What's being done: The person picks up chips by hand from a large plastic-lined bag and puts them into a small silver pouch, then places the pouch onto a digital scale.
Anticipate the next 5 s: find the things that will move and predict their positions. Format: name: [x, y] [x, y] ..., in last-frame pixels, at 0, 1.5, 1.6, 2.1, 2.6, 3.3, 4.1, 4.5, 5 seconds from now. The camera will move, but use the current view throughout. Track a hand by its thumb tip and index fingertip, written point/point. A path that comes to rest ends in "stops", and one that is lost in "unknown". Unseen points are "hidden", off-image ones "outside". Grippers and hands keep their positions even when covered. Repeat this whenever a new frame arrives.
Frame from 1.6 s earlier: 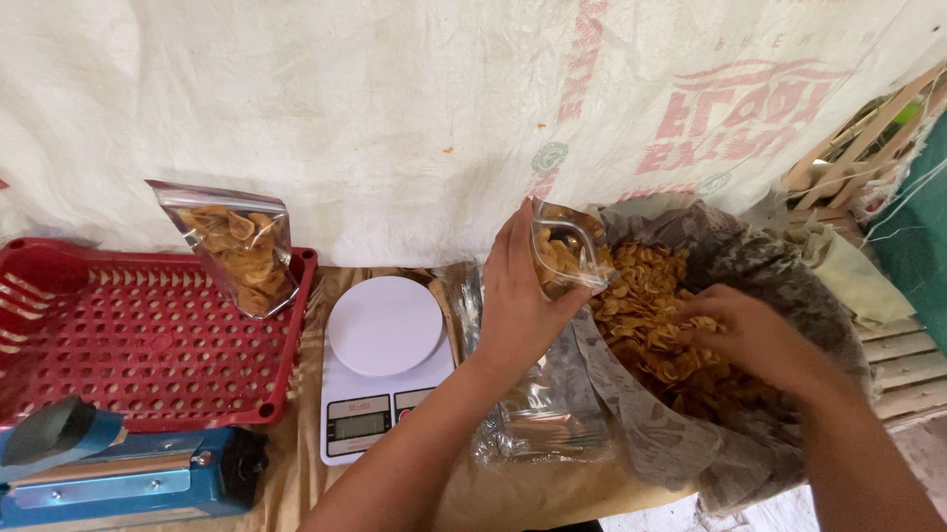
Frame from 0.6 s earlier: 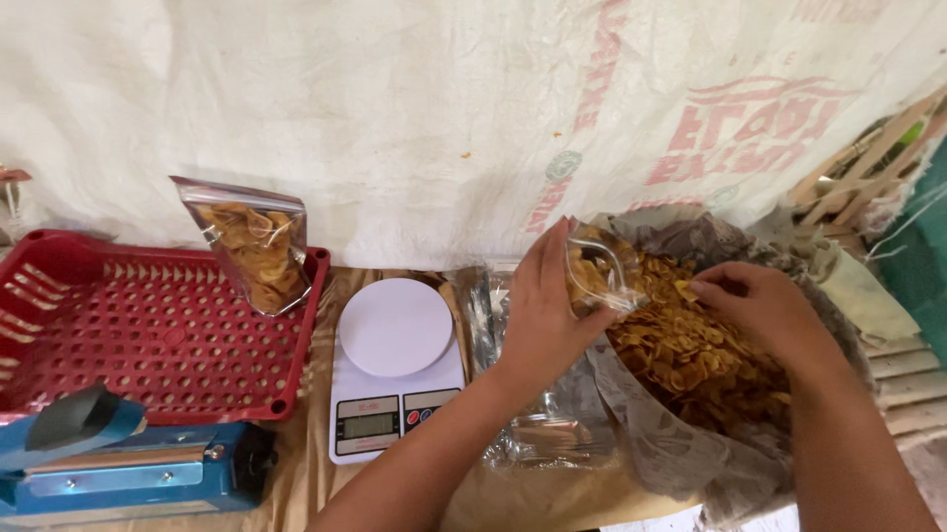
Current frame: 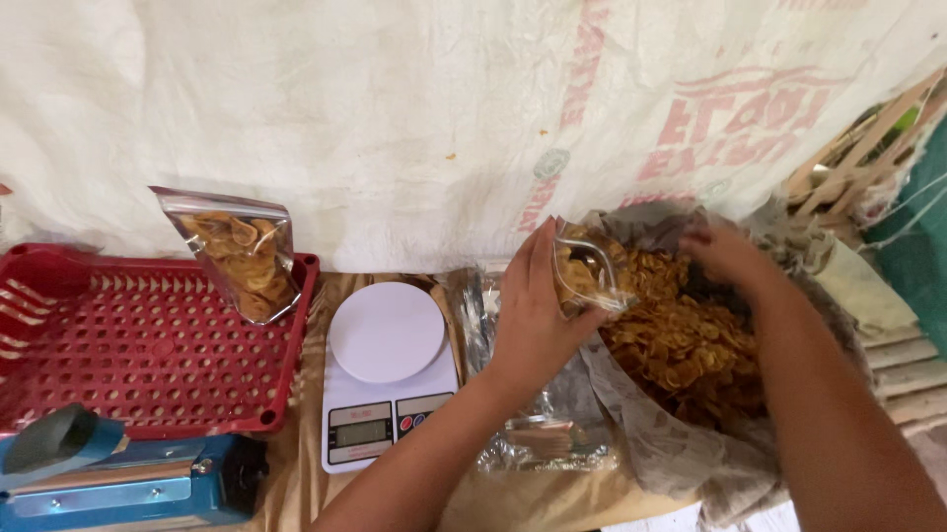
left hand: [604, 314]/[549, 222] [598, 303]/[539, 215] [596, 305]/[536, 216] [596, 305]/[535, 213] [591, 302]/[532, 209] [606, 312]/[555, 222] [608, 315]/[559, 226] [598, 300]/[538, 214] [609, 316]/[561, 225]
right hand: [680, 242]/[687, 232] [624, 284]/[641, 257] [620, 287]/[646, 251] [637, 285]/[641, 260] [698, 298]/[710, 296] [701, 298]/[697, 288] [643, 250]/[639, 232] [632, 343]/[619, 319] [672, 233]/[665, 216]

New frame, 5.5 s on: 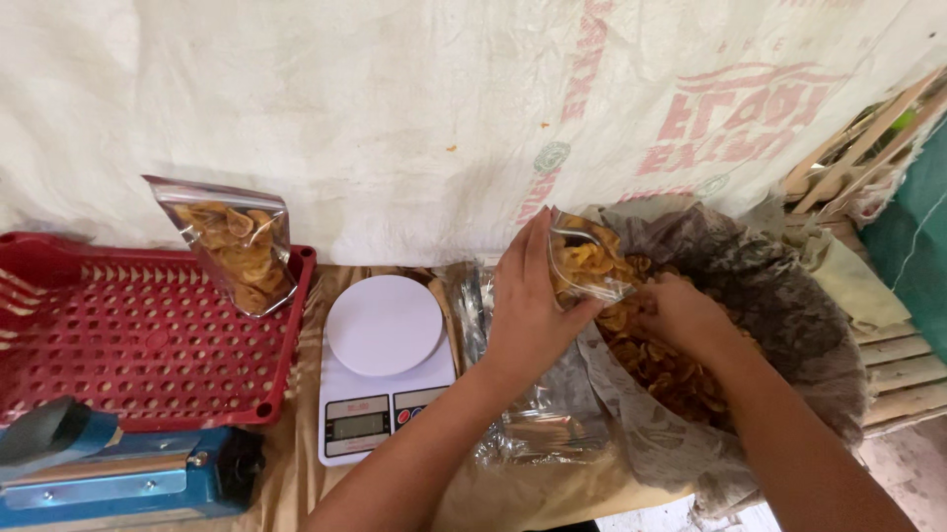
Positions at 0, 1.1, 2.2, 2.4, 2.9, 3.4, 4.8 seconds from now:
open silver pouch of chips: [586, 260] [581, 265] [564, 256] [561, 252] [557, 222] [512, 255] [389, 228]
left hand: [599, 305]/[541, 214] [596, 307]/[542, 218] [594, 295]/[520, 208] [591, 294]/[511, 198] [480, 287]/[504, 296] [473, 319]/[506, 294] [395, 251]/[383, 210]
right hand: [636, 319]/[635, 295] [631, 314]/[632, 288] [588, 300]/[592, 260] [599, 259]/[596, 247] [631, 194]/[619, 178] [579, 238]/[557, 224] [511, 250]/[503, 201]

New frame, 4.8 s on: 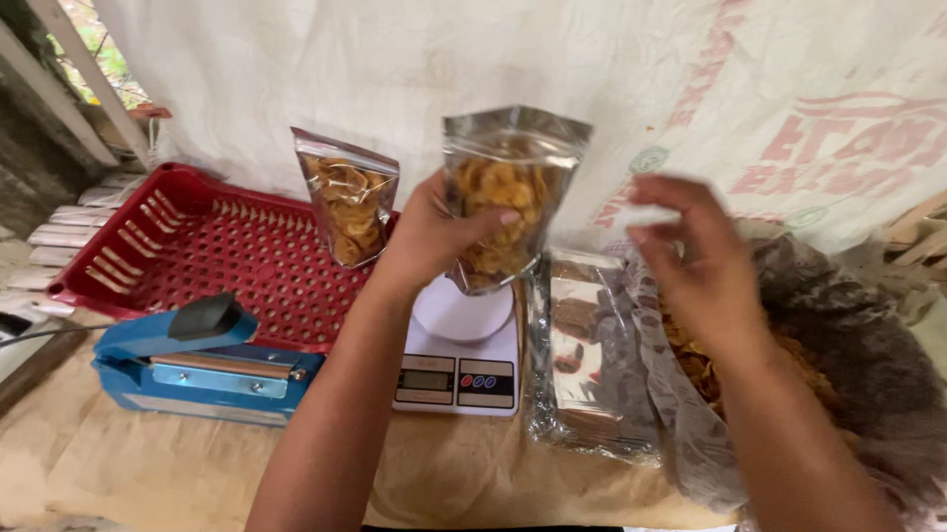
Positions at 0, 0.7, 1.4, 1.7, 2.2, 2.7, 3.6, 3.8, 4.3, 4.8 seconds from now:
open silver pouch of chips: [506, 197] [457, 224] [467, 235] [467, 236] stops
left hand: [510, 218]/[502, 180] [464, 243]/[454, 206] [472, 255]/[459, 216] [472, 256]/[460, 218] [470, 258]/[460, 219] [459, 259]/[442, 204] [459, 262]/[441, 206] stops
right hand: [626, 229]/[630, 182] [467, 425]/[464, 389] [512, 395]/[507, 365] [515, 393]/[509, 362] [512, 392]/[509, 362] [512, 392]/[512, 361] [675, 344]/[680, 295] [713, 363]/[706, 329] [669, 296]/[688, 289] [702, 293]/[715, 302]

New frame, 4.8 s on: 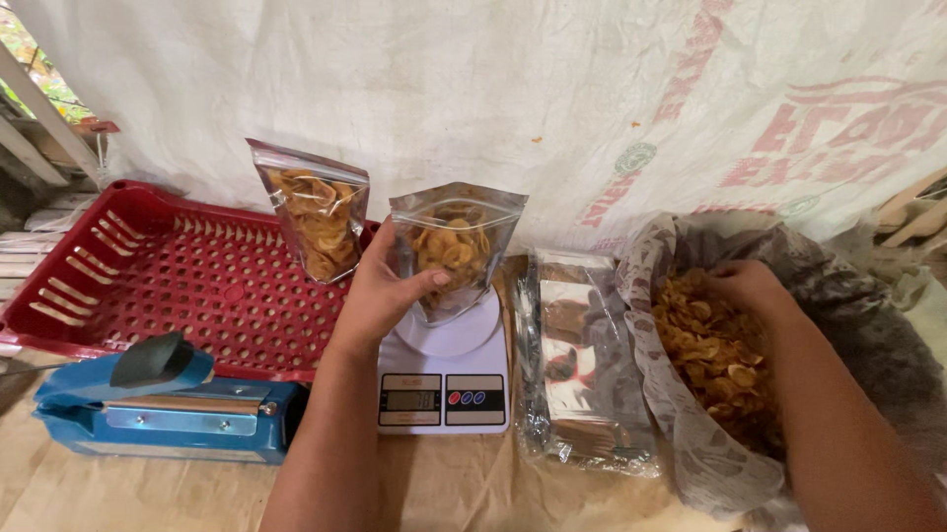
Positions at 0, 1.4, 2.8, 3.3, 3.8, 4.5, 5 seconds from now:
left hand: [448, 277]/[423, 208] [437, 261]/[412, 211] [405, 235]/[409, 216] [404, 240]/[406, 220] [397, 238]/[399, 217] [401, 236]/[402, 217] [405, 236]/[404, 220]
right hand: [701, 281]/[715, 289] [611, 154]/[593, 130] [524, 157]/[506, 139] [750, 293]/[763, 291] [763, 253]/[768, 250] [484, 173]/[478, 151] [685, 270]/[701, 257]

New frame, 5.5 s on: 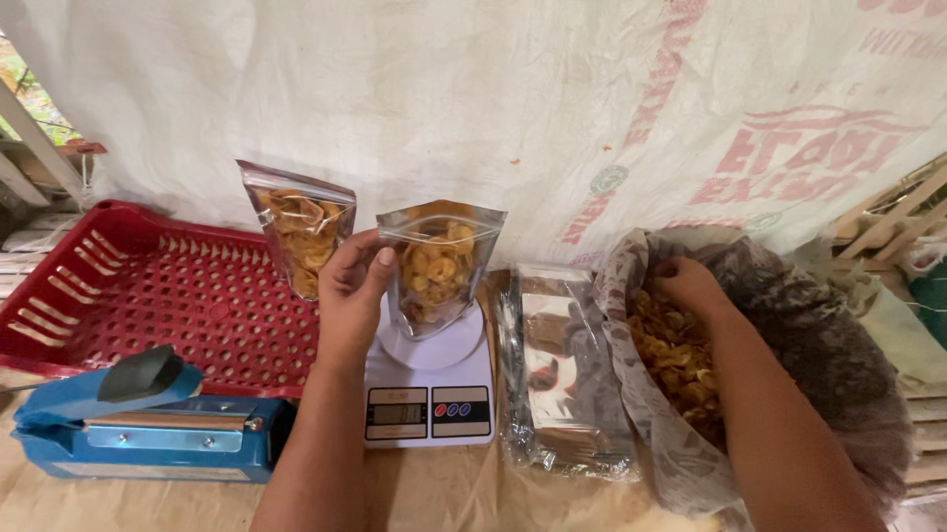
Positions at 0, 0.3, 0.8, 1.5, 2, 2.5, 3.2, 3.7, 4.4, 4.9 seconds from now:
round yellow chip: hidden hidden hidden hidden hidden hidden [657, 288] [506, 181] hidden hidden
right hand: [654, 282]/[661, 274] [699, 276]/[692, 266] [683, 295]/[680, 284] [664, 294]/[665, 285] [596, 210]/[596, 201] [581, 186]/[577, 172] [671, 287]/[671, 287] [523, 184]/[524, 171] [669, 326]/[685, 283] [731, 329]/[727, 316]

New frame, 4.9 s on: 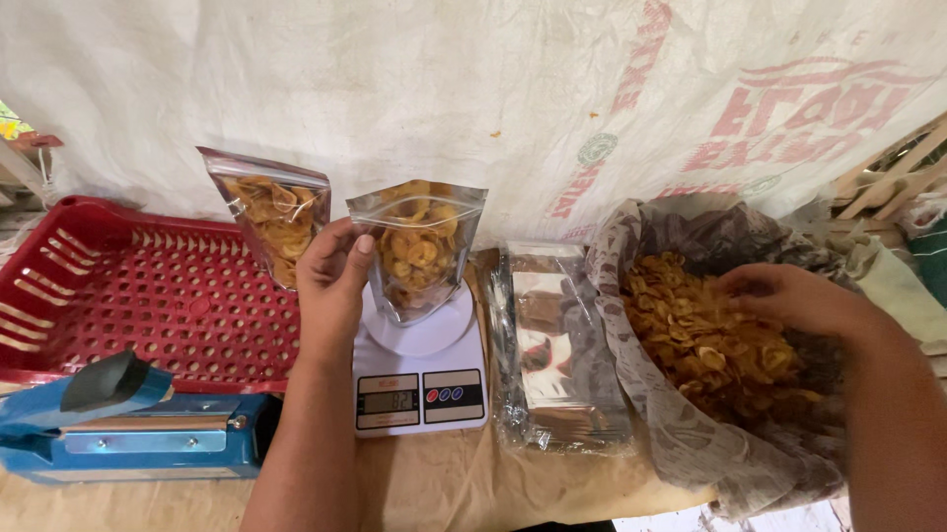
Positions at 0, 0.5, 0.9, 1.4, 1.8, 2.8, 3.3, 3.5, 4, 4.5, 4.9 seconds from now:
right hand: [726, 304]/[723, 291] [722, 358]/[730, 316] [720, 320]/[734, 307] [678, 267]/[681, 262] [693, 292]/[698, 285] [457, 173]/[453, 162] [722, 295]/[747, 294] [715, 306]/[733, 306] [707, 307]/[706, 282] [696, 312]/[686, 293] [678, 324]/[681, 319]

